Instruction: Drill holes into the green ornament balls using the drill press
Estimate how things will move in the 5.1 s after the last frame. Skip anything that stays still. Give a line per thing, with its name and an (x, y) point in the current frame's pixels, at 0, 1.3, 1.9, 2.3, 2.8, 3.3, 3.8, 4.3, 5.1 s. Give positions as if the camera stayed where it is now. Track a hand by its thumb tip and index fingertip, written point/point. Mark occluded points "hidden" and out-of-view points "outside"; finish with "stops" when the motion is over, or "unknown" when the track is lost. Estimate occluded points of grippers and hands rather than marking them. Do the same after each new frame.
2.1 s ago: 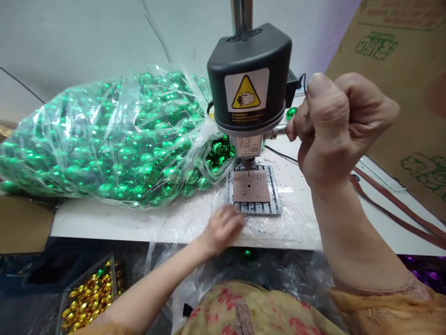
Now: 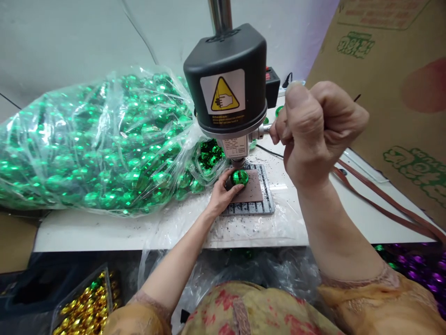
drill press feed lever: (275, 128) (273, 135) (272, 138) (273, 140) (272, 129) (273, 129) (273, 129) (275, 129) (274, 135)
shiny green ornament ball: (240, 178) (242, 183) (242, 183) (243, 183) (249, 261) hidden hidden hidden hidden
shiny green ornament ball: hidden hidden hidden hidden hidden hidden (215, 161) (236, 179) (242, 182)
left hand: (244, 184)/(236, 167) (248, 190)/(240, 174) (249, 191)/(241, 174) (249, 191)/(240, 174) (252, 271)/(256, 255) (213, 167)/(218, 160) (219, 160)/(213, 153) (240, 185)/(233, 170) (249, 189)/(240, 173)
right hand: (292, 87)/(304, 137) (285, 133)/(292, 166) (277, 150)/(295, 175) (274, 152)/(294, 176) (287, 78)/(304, 133) (293, 82)/(304, 136) (290, 82)/(306, 135) (290, 84)/(303, 136) (284, 127)/(294, 164)

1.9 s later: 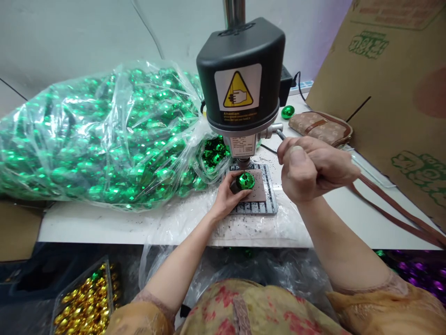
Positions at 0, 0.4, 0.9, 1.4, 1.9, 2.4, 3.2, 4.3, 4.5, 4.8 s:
drill press feed lever: (283, 138) (283, 140) (285, 128) (285, 128) (286, 127) (288, 127) (286, 134) (284, 140) (285, 134) (288, 128)
shiny green ornament ball: (246, 182) (246, 183) (250, 260) hidden hidden hidden hidden hidden hidden hidden
shiny green ornament ball: hidden hidden hidden hidden (219, 159) (240, 178) (246, 181) (246, 181) (245, 181) (245, 225)
left hand: (252, 190)/(245, 173) (252, 190)/(244, 173) (253, 270)/(257, 255) (217, 165)/(222, 158) (223, 158)/(217, 151) (244, 184)/(237, 169) (253, 188)/(244, 172) (253, 189)/(244, 172) (252, 187)/(244, 173) (254, 234)/(248, 214)
right hand: (288, 149)/(304, 176) (285, 151)/(303, 178) (306, 74)/(318, 133) (312, 79)/(318, 136) (310, 79)/(320, 135) (310, 81)/(316, 136) (299, 126)/(304, 165) (286, 158)/(302, 182) (294, 128)/(302, 165) (303, 91)/(308, 142)

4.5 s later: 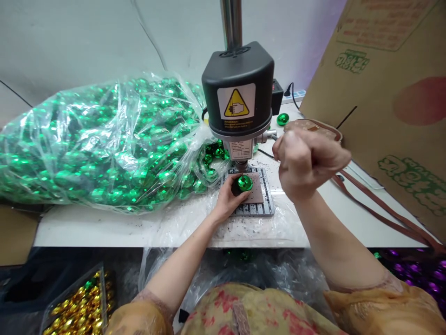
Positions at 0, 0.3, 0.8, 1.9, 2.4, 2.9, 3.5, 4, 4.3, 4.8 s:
shiny green ornament ball: (244, 183) (243, 226) hidden hidden hidden hidden hidden hidden hidden hidden
shiny green ornament ball: hidden hidden hidden hidden (225, 178) (237, 184) (243, 183) stops
left hand: (251, 190)/(243, 176) (252, 234)/(246, 214) (222, 204)/(235, 194) (218, 168)/(220, 157) (224, 175)/(223, 167) (240, 185)/(235, 175) (248, 188)/(242, 173) stops
right hand: (284, 134)/(293, 166) (288, 105)/(296, 146) (289, 107)/(302, 148) (289, 113)/(302, 152) (289, 115)/(304, 152) (289, 114)/(304, 151) (287, 115)/(304, 150) (289, 129)/(297, 165) (288, 135)/(295, 169) (282, 150)/(299, 177)

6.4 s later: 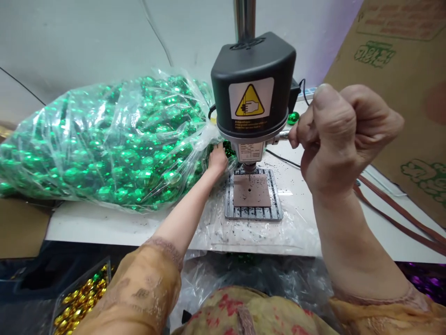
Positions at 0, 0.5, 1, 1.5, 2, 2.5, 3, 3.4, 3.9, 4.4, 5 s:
drill press feed lever: (293, 135) (295, 134) (298, 134) (297, 137) (302, 135) (302, 136) (301, 136) (295, 140) (293, 143) (293, 149) (300, 136)
shiny green ornament ball: hidden hidden hidden (229, 177) (241, 181) (246, 184) (251, 185) (251, 185) (251, 185) (250, 186) (253, 274)
right hand: (317, 92)/(326, 141) (316, 94)/(328, 142) (318, 94)/(322, 143) (321, 99)/(322, 143) (322, 101)/(320, 145) (320, 98)/(322, 145) (314, 121)/(318, 167) (308, 137)/(314, 175) (296, 155)/(319, 185) (294, 165)/(310, 190) (316, 84)/(328, 138)

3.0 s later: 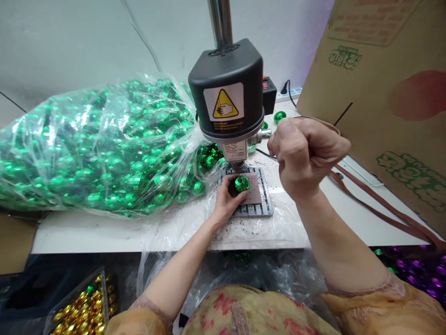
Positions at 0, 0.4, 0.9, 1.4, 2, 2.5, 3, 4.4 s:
drill press feed lever: (273, 136) (271, 140) (270, 142) (270, 148) (272, 136) (269, 137) (270, 136) (274, 136)
shiny green ornament ball: (241, 184) (241, 184) (241, 185) (241, 186) (247, 271) hidden hidden hidden
shiny green ornament ball: hidden hidden hidden hidden hidden hidden (219, 169) (241, 184)
left hand: (248, 190)/(239, 177) (248, 190)/(239, 177) (248, 190)/(239, 177) (248, 190)/(239, 177) (251, 281)/(257, 273) (213, 175)/(218, 168) (223, 174)/(217, 159) (247, 189)/(238, 177)
right hand: (280, 122)/(292, 163) (279, 137)/(290, 171) (272, 153)/(296, 180) (272, 162)/(289, 185) (277, 90)/(296, 136) (278, 93)/(291, 139) (279, 98)/(292, 142) (283, 117)/(290, 161)

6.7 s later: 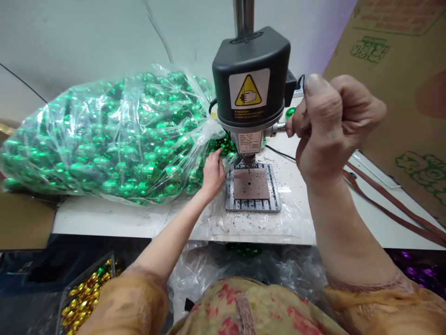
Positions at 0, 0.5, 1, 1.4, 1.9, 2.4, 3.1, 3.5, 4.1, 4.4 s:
drill press feed lever: (290, 126) (291, 124) (291, 125) (295, 125) (296, 124) (295, 128) (288, 133) (288, 135) (292, 124) (291, 124)
shiny green ornament ball: hidden (229, 154) (220, 156) (236, 177) (245, 177) (249, 179) (250, 179) (250, 179) (247, 182) (250, 257)
left hand: (222, 160)/(225, 152) (239, 158)/(234, 150) (224, 152)/(221, 149) (242, 178)/(236, 167) (253, 184)/(244, 169) (256, 185)/(248, 169) (257, 185)/(249, 170) (257, 185)/(248, 169) (255, 187)/(243, 174) (247, 271)/(257, 262)
right hand: (309, 75)/(317, 129) (311, 81)/(313, 133) (308, 91)/(310, 138) (307, 92)/(311, 140) (311, 89)/(309, 140) (307, 104)/(312, 148) (298, 133)/(307, 165) (294, 146)/(306, 172) (306, 69)/(319, 123) (308, 72)/(323, 120)

